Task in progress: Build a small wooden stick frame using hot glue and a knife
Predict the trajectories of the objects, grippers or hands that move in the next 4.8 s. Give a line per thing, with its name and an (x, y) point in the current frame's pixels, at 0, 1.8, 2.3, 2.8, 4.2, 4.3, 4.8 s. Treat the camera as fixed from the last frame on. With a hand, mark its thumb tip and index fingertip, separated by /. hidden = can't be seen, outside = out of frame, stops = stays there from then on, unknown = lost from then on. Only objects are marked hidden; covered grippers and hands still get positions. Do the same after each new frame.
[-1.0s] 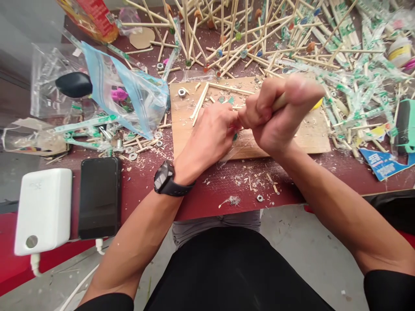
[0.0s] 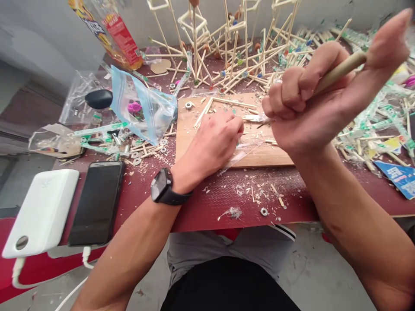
wooden-handled carving knife: (314, 89) hidden hidden hidden (261, 118) (264, 116) (277, 121)
small wooden stick piece: hidden hidden hidden hidden (236, 117) (236, 118) (247, 117)
left hand: (237, 131)/(240, 139) (229, 105)/(231, 104) unknown

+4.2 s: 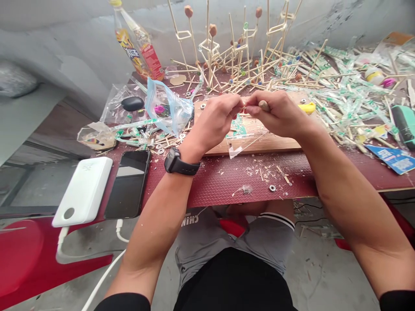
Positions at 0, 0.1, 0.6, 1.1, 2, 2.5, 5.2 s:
wooden-handled carving knife: (263, 106) (266, 103) (276, 105) (267, 97) (258, 111) (253, 119) (253, 119)
small wooden stick piece: (244, 107) (245, 107) (253, 105) (248, 100) (231, 100) (236, 100) (229, 106)
left hand: (239, 107)/(239, 119) (240, 107)/(240, 119) (247, 109)/(251, 119) (241, 105)/(247, 106) (229, 105)/(230, 104) (233, 107)/(236, 109) (225, 111)/(228, 113)
right hand: (241, 113)/(248, 115) (241, 112)/(249, 115) (248, 106)/(257, 111) (249, 107)/(255, 106) (238, 114)/(238, 120) (242, 104)/(241, 108) (258, 214)/(237, 215)

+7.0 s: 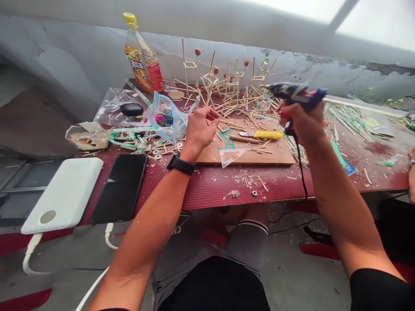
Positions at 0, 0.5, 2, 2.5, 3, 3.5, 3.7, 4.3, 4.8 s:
blue hot glue gun: (297, 95) (262, 123) (260, 127) (262, 125) (332, 123) (345, 160) stops
small wooden stick piece: (220, 118) (225, 120) (228, 121) (228, 120) hidden hidden hidden hidden (224, 118)
left hand: (216, 121)/(219, 121) (220, 123)/(225, 123) (223, 125)/(227, 124) (223, 124)/(227, 123) (222, 118)/(225, 119) (221, 118)/(223, 119) (219, 117)/(221, 118) (218, 117)/(220, 118) (221, 121)/(224, 122)
right hand: (279, 111)/(284, 110) (249, 134)/(255, 134) (245, 135)/(253, 133) (249, 132)/(256, 129) (323, 132)/(335, 133) (340, 152)/(360, 147) (286, 129)/(285, 130) (221, 134)/(216, 135) (234, 115)/(231, 116)

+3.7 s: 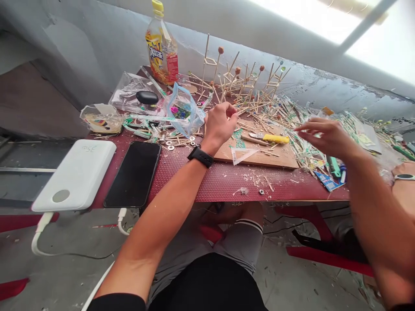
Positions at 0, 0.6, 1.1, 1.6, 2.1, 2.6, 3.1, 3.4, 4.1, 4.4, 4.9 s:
left hand: (234, 115)/(236, 116) (232, 116)/(235, 117) (235, 119)/(239, 121) (237, 120)/(241, 121) (236, 119)/(241, 121) (237, 120)/(243, 122) (238, 121)/(243, 123) (237, 122)/(242, 124) (234, 119)/(239, 119) (232, 118)/(237, 118) (232, 119)/(236, 120)
right hand: (296, 135)/(293, 136) (233, 133)/(228, 133) (251, 115)/(248, 116) (249, 118)/(245, 119) (248, 118)/(244, 118) (248, 118)/(243, 121) (248, 119)/(242, 121) (247, 120)/(242, 121) (244, 123)/(244, 111) (251, 120)/(246, 114) (247, 123)/(243, 115)

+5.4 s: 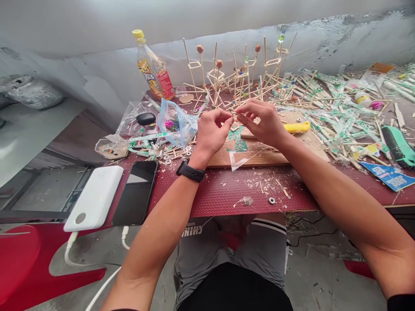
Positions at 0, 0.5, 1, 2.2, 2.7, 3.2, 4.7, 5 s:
blue hot glue gun: (413, 153) (413, 153) (413, 153) (413, 153) outside outside (273, 135) (275, 135)
small wooden stick piece: (233, 115) (234, 117) (234, 117) hidden hidden hidden (248, 122) (249, 123)
left hand: (230, 120)/(233, 122) (231, 123)/(234, 126) (230, 120)/(234, 121) (230, 118)/(234, 120) (230, 119)/(233, 121) (234, 116)/(236, 120) (247, 121)/(248, 122) (248, 122)/(249, 123)
right hand: (237, 118)/(234, 118) (238, 118)/(234, 123) (239, 120)/(234, 114) (399, 102)/(413, 85) outside (405, 110)/outside (263, 138)/(281, 141) (267, 138)/(284, 140)

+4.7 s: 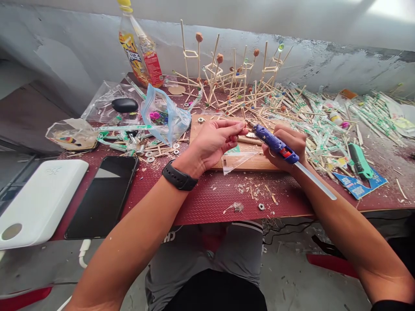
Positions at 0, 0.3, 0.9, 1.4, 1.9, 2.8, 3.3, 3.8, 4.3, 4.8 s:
blue hot glue gun: (276, 143) (276, 143) (283, 143) (298, 127) (287, 136) (295, 131) (398, 133) (386, 176) (386, 176) hidden
small wooden stick piece: (246, 126) (246, 126) (247, 128) (241, 127) (242, 129) (236, 126) (237, 119) stops
left hand: (244, 125)/(247, 126) (245, 125)/(247, 126) (244, 127)/(249, 129) (241, 128)/(243, 132) (237, 132)/(240, 136) (234, 128)/(234, 131) (235, 125)/(236, 125) (237, 124)/(238, 126) (235, 123)/(237, 126) (237, 120)/(236, 124)
right hand: (258, 144)/(274, 148) (261, 144)/(277, 148) (268, 143)/(280, 150) (278, 135)/(286, 140) (270, 145)/(281, 149) (274, 137)/(287, 142) (363, 139)/(399, 146) (373, 154)/(397, 151) (241, 113)/(251, 121) (269, 101)/(256, 113)

